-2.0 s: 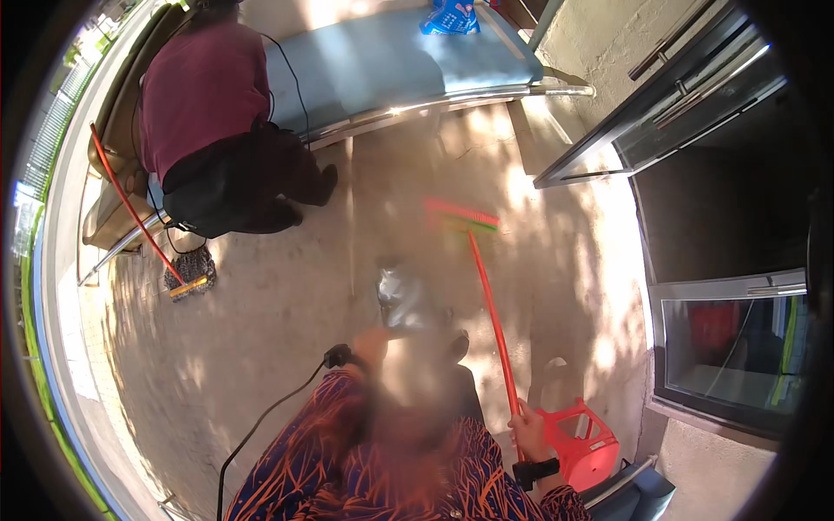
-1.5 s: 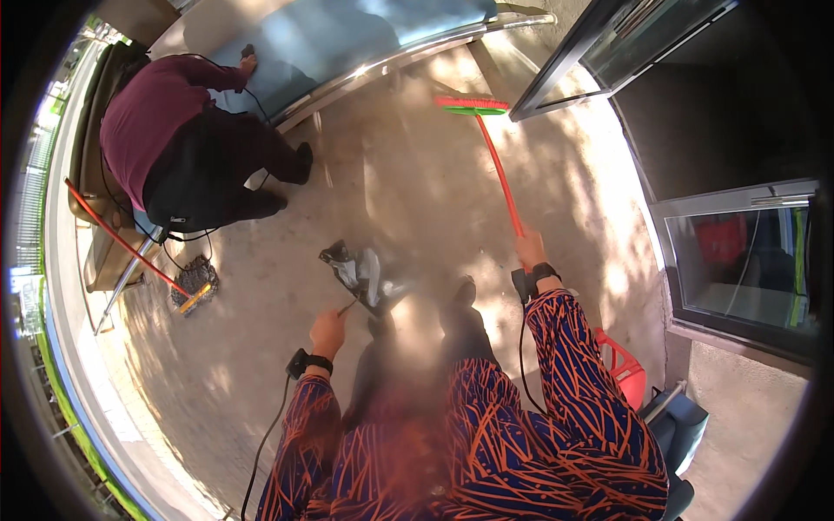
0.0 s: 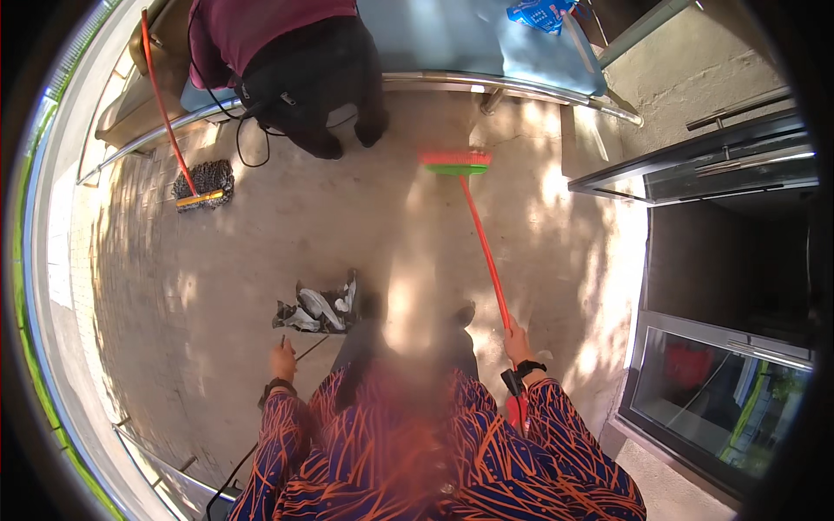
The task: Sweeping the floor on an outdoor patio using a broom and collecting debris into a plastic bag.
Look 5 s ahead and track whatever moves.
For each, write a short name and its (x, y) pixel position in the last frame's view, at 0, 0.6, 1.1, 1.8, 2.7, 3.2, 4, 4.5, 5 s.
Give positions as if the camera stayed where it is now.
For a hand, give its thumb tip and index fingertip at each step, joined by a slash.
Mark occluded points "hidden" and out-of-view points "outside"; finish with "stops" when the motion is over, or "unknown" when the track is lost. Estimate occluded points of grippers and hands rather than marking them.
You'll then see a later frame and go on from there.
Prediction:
red broom with green head: (483, 242) (440, 296) (451, 306) (519, 380) (451, 404) (499, 420) (420, 441) (520, 433) (404, 439)
long-handled dustpan lined with a plastic bag: (319, 306) (305, 300) (316, 333) (326, 367) (303, 324) (311, 312) (295, 358) (273, 352) (261, 346)
left hand: (289, 340)/(293, 354) (281, 333)/(284, 346) (270, 362)/(276, 373) (270, 375)/(276, 383) (260, 348)/(259, 335) (255, 315)/(255, 328) (235, 349)/(237, 357) (210, 374)/(201, 358) (211, 359)/(207, 347)
right hand: (508, 329)/(509, 314) (475, 407)/(478, 389) (483, 387)/(482, 373) (496, 458)/(500, 446) (411, 489)/(423, 479) (463, 459)/(469, 451) (363, 516)/(375, 509) (488, 456)/(489, 451) (345, 481)/(355, 477)

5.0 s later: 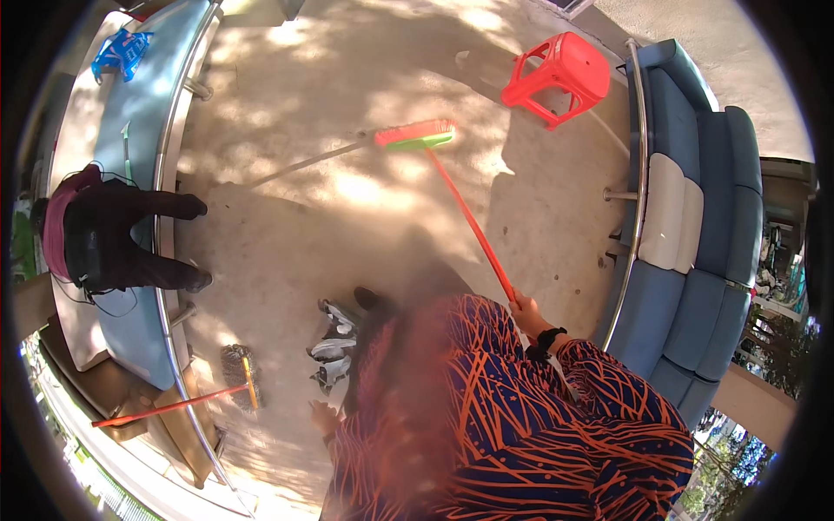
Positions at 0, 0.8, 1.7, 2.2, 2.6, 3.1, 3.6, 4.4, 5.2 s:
red broom with green head: (467, 212) (369, 185) (345, 245) (464, 323) (451, 338) (278, 254) (317, 346) (257, 296) (249, 355)
long-handled dustpan lined with a plastic bag: (335, 348) (298, 343) (319, 384) (349, 410) (363, 428) (327, 434) (285, 423) (320, 437) (340, 437)
left hand: (337, 407)/(326, 407) (303, 397)/(314, 402) (325, 420)/(336, 424) (350, 448)/(359, 448) (359, 461)/(368, 460) (343, 465)/(351, 463) (308, 449)/(317, 448) (346, 464)/(355, 461) (367, 479)/(376, 475)
right hand: (511, 302)/(511, 289) (431, 237)/(423, 226) (422, 287)/(412, 271) (541, 371)/(534, 361) (534, 392)/(527, 379) (341, 291)/(333, 276) (425, 403)/(415, 392) (330, 305)/(316, 300) (302, 337)/(289, 336)

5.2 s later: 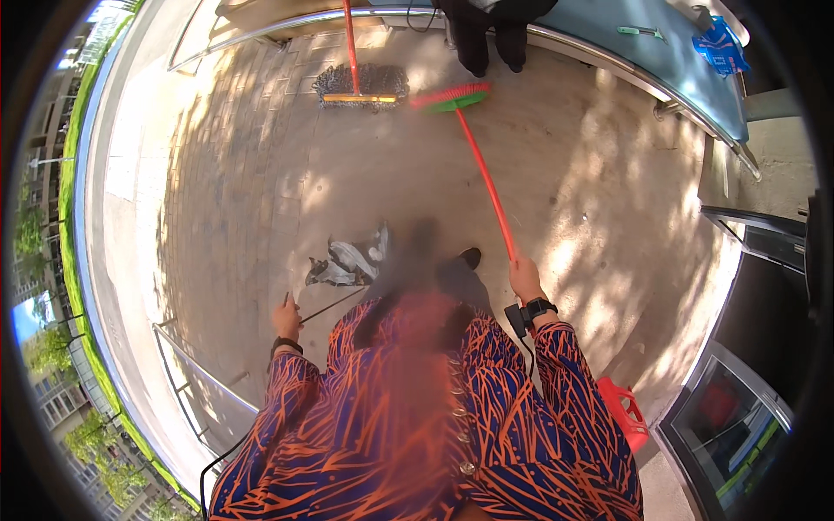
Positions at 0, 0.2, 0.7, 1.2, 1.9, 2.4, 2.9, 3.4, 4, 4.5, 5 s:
red broom with green head: (486, 177) (483, 218) (418, 232) (315, 179) (514, 312) (556, 278) (471, 370) (552, 379) (466, 388) (478, 352) (455, 376)
long-handled dustpan lined with a plastic bag: (349, 260) (341, 248) (307, 249) (301, 273) (309, 245) (335, 217) (345, 261) (335, 294) (338, 271) (349, 262) (332, 258)
left hand: (291, 295)/(297, 306) (286, 291)/(293, 301) (288, 287)/(295, 295) (279, 306)/(285, 314) (283, 271)/(286, 282) (284, 245)/(284, 256) (282, 267)/(284, 277) (276, 295)/(274, 294) (287, 274)/(287, 279) (292, 257)/(289, 265) (284, 254)/(281, 262)
right hand: (515, 264)/(514, 245) (523, 317)/(522, 297) (488, 341)/(486, 320) (380, 220)/(377, 211) (531, 422)/(536, 417) (526, 346)/(525, 340) (427, 442)/(433, 434) (503, 415)/(506, 408) (410, 433)/(419, 426) (436, 408)/(444, 399) (424, 453)/(430, 448)

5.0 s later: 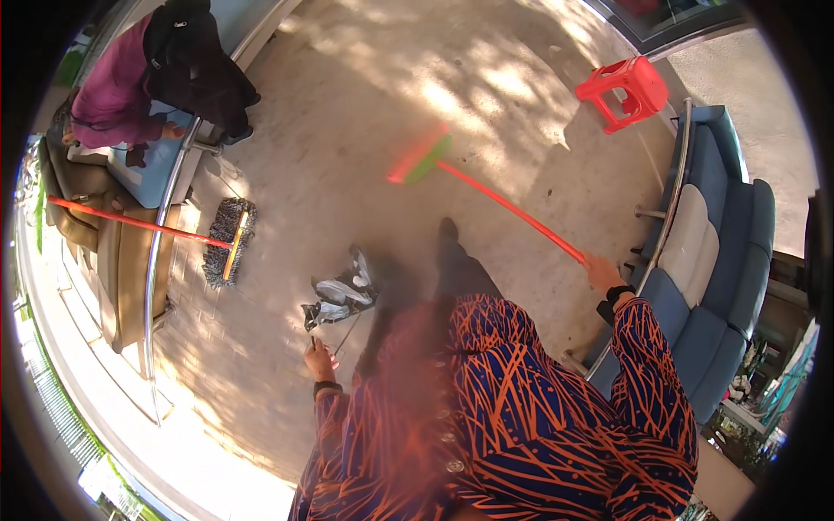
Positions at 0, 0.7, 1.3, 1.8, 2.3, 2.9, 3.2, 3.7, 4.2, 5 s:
red broom with green head: (502, 202) (498, 229) (567, 220) (588, 210) (556, 216) (560, 246) (558, 262) (553, 249) (567, 266) (537, 214)
long-handled dustpan lined with a plastic bag: (341, 293) (358, 311) (438, 271) (477, 224) (493, 209) (497, 207) (495, 212) (488, 226) (481, 231) (483, 245)
left hand: (318, 339)/(326, 347) (330, 358)/(339, 366) (392, 317)/(397, 327) (456, 257)/(448, 260) (479, 234)/(476, 230) (492, 226)/(479, 232) (491, 233)/(478, 239) (484, 249)/(471, 256) (470, 263)/(465, 264) (473, 288)/(464, 297)
right hand: (586, 263)/(583, 256) (576, 257)/(576, 254) (617, 244)/(619, 243) (633, 264)/(633, 268) (585, 286)/(591, 287) (608, 318)/(610, 321) (607, 324)/(608, 326) (602, 316)/(604, 312) (619, 333)/(618, 333) (590, 264)/(594, 267)

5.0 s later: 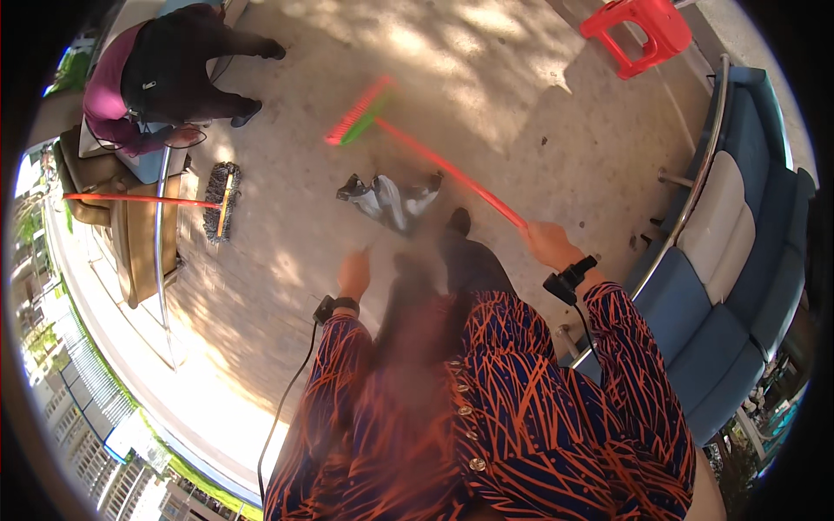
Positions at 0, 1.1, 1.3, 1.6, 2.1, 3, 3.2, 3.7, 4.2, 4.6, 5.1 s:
red broom with green head: (443, 164) (599, 187) (600, 172) (552, 254) (480, 381) (464, 405) (467, 410) (438, 269) (444, 315) (460, 401) (475, 378)
long-handled dustpan lined with a plastic bag: (390, 202) (382, 237) (392, 226) (377, 230) (337, 287) (337, 355) (342, 351) (338, 340) (322, 337) (333, 354) (343, 374)
left hand: (370, 251)/(365, 259) (318, 274)/(325, 286) (321, 271)/(327, 283) (319, 272)/(323, 283) (299, 306)/(302, 316) (292, 375)/(297, 381) (296, 370)/(301, 375) (300, 368)/(298, 370) (291, 367)/(291, 369) (291, 376)/(296, 381) (292, 399)/(297, 405)
right hand: (522, 234)/(533, 239) (600, 269)/(594, 274) (591, 239)/(590, 232) (542, 337)/(548, 322) (465, 446)/(471, 434) (454, 461)/(459, 454) (457, 467)/(462, 459) (448, 320)/(448, 310) (462, 378)/(463, 366) (457, 455)/(460, 449) (468, 419)/(473, 411)

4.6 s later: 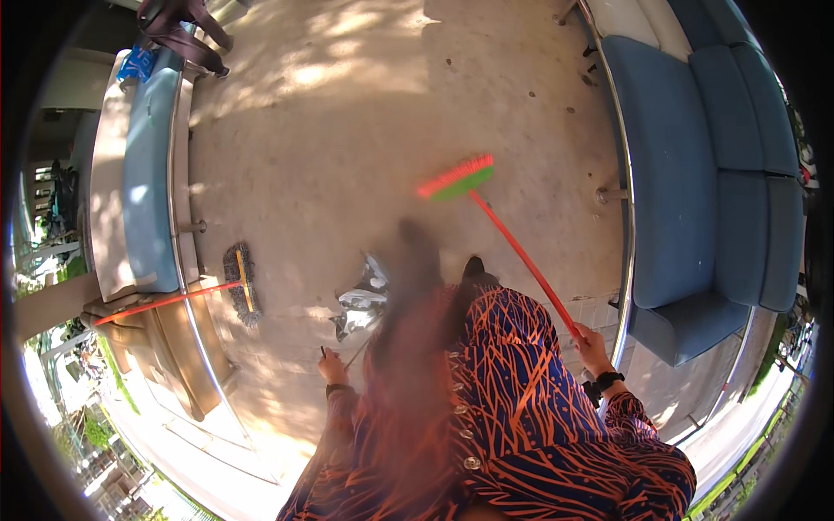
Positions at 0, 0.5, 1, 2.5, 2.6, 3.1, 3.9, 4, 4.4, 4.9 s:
red broom with green head: (521, 254) (506, 203) (537, 293) (590, 315) (602, 311) (603, 324) (591, 332) (570, 347) (535, 362) (550, 337)
long-handled dustpan lined with a plastic bag: (362, 298) (382, 313) (369, 348) (361, 312) (372, 302) (430, 270) (450, 256) (438, 259) (403, 255) (398, 307)
left hand: (327, 346)/(337, 352) (338, 373)/(347, 381) (343, 384)/(353, 389) (330, 355)/(324, 349) (335, 350)/(329, 342) (353, 306)/(356, 315) (378, 264)/(376, 278) (375, 263)/(373, 278) (352, 261)/(349, 274) (331, 308)/(330, 318)
right hand: (575, 332)/(572, 321) (548, 270)/(545, 258) (589, 371)/(587, 357) (609, 397)/(610, 387) (609, 395)/(609, 384) (582, 395)/(582, 388) (549, 388)/(553, 383) (531, 401)/(534, 396) (487, 434)/(494, 426) (527, 394)/(530, 384)

